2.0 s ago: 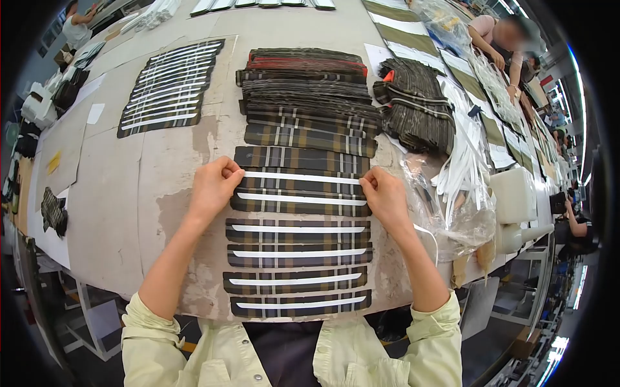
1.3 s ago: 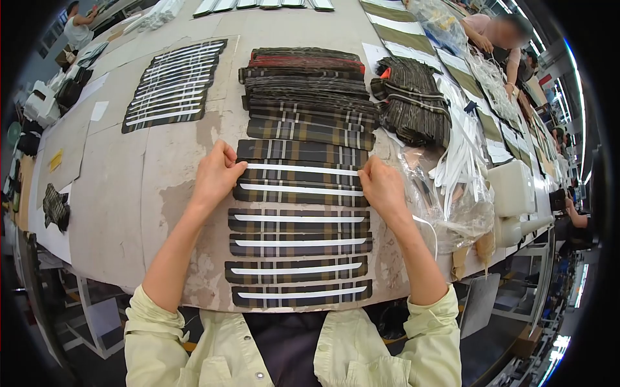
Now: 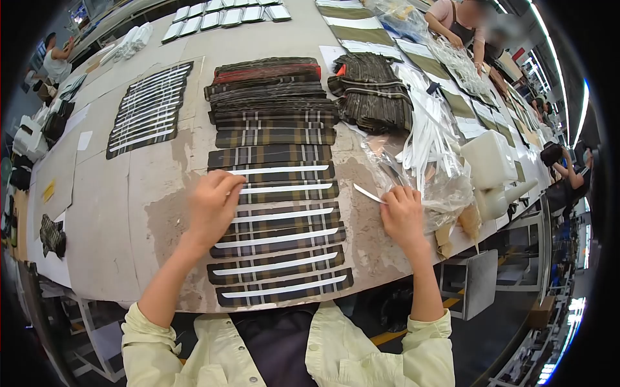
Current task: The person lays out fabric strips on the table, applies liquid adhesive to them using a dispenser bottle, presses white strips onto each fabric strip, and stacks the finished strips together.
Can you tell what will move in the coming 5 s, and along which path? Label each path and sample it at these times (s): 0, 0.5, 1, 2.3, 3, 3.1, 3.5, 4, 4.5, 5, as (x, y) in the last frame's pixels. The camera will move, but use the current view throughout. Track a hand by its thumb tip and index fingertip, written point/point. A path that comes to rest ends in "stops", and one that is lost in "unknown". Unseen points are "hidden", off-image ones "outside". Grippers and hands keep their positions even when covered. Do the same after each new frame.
thin white strip: (382, 201) (288, 194) (251, 143) (258, 144) (265, 149) (265, 150) (266, 153) (267, 153) (273, 152) (274, 148)
left hand: (235, 186)/(239, 179) (279, 195)/(282, 197) (215, 159)/(215, 163) (214, 153)/(211, 157) (214, 154)/(211, 158) (215, 154)/(212, 158) (214, 153)/(209, 155) (212, 155)/(209, 155) (250, 166)/(266, 150) (212, 175)/(215, 170)
right hand: (388, 203)/(387, 199) (286, 215)/(288, 191) (318, 158)/(321, 160) (318, 146)/(324, 149) (320, 146)/(325, 149) (320, 147)/(325, 150) (320, 147)/(326, 149) (319, 148)/(325, 147) (293, 162)/(279, 152) (395, 176)/(397, 173)

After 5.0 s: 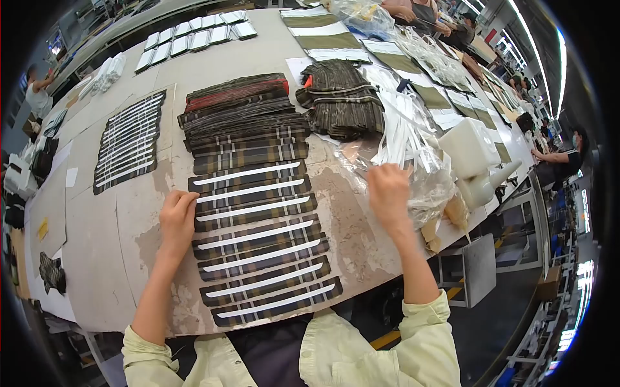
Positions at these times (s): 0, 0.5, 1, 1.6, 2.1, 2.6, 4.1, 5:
thin white strip: hidden (371, 174) (262, 197) (243, 175) (245, 156) stops
left hand: (192, 203)/(195, 197) (293, 228)/(296, 231) (231, 178)/(242, 177) (192, 177)/(196, 180) (198, 163)/(196, 166) stops
right hand: (371, 180)/(372, 177) (377, 189)/(377, 190) (314, 226)/(313, 228) (298, 166)/(299, 171) (297, 145)/(300, 149) (298, 145)/(301, 150) (299, 147)/(303, 149) (296, 140)/(287, 131)

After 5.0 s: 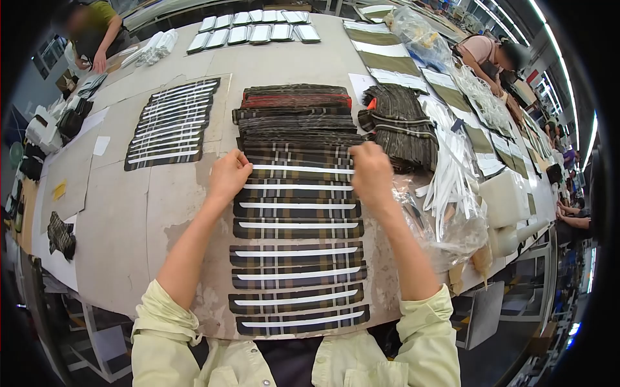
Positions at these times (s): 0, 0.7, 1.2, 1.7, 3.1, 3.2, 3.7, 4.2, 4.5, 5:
plaid fabric piece with white strip: (302, 322) (302, 322) (302, 322) (301, 324) (298, 309) (298, 309) (287, 307) (181, 221) (158, 177) (160, 172)
plaid fabric piece with white strip: (296, 301) (296, 301) (296, 301) (296, 301) (297, 296) (297, 295) (286, 295) (180, 207) (158, 166) (160, 162)
left hand: (250, 166)/(244, 166) (254, 184)/(266, 171) (193, 266)/(187, 270) (236, 330)/(229, 329) (233, 311)/(227, 304) (232, 310)/(227, 304) (219, 306)/(216, 305) (131, 221)/(124, 214) (117, 176)/(111, 171) (122, 170)/(115, 162)
right hand: (358, 165)/(352, 155) (333, 182)/(322, 172) (401, 272)/(408, 279) (367, 313)/(370, 310) (363, 298)/(367, 292) (362, 297)/(366, 291) (357, 301)/(363, 302) (232, 204)/(239, 200) (198, 161)/(200, 157) (197, 157)/(196, 154)

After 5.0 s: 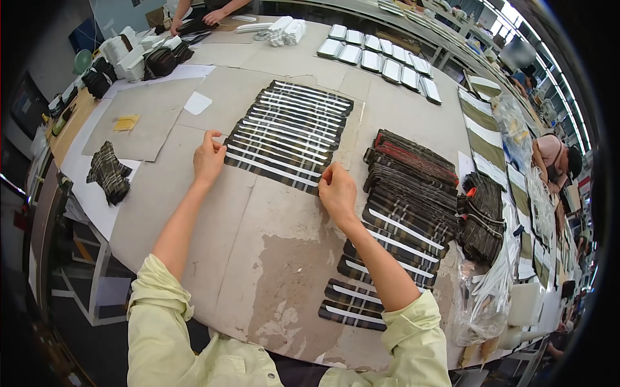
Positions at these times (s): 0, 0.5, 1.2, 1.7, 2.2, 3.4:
plaid fabric piece with white strip: (363, 318) (363, 318) (363, 318) (369, 316) (374, 309) (372, 308)
left hand: (223, 147)/(218, 135) (222, 145)/(217, 136) (304, 294)/(295, 305) (330, 314)/(328, 310) (331, 301)/(327, 296) (333, 295)/(330, 289)
right hand: (326, 180)/(327, 177) (372, 273)/(370, 270) (423, 339)/(421, 344) (421, 329)/(424, 329) (429, 322)/(433, 320) (426, 316)/(430, 314)

